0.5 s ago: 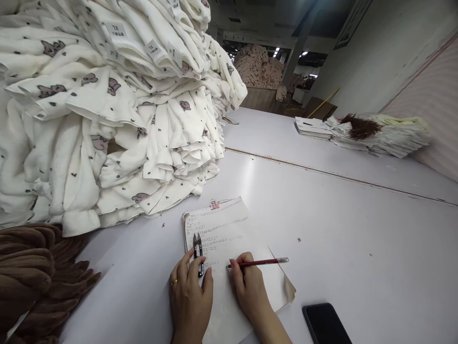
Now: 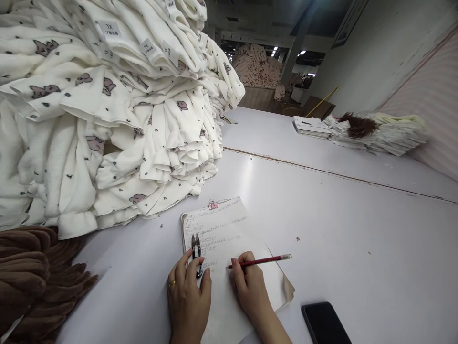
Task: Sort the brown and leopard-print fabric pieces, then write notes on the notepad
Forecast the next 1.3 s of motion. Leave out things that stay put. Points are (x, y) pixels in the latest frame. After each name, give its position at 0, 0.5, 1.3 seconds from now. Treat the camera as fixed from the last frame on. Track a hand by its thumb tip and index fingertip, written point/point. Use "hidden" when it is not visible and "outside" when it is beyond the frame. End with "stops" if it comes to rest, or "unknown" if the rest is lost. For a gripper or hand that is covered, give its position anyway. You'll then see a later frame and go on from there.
red pencil: (259, 261) (256, 260) (230, 291)
right hand: (235, 259)/(238, 270) (233, 259)/(238, 269) (250, 266)/(240, 249)

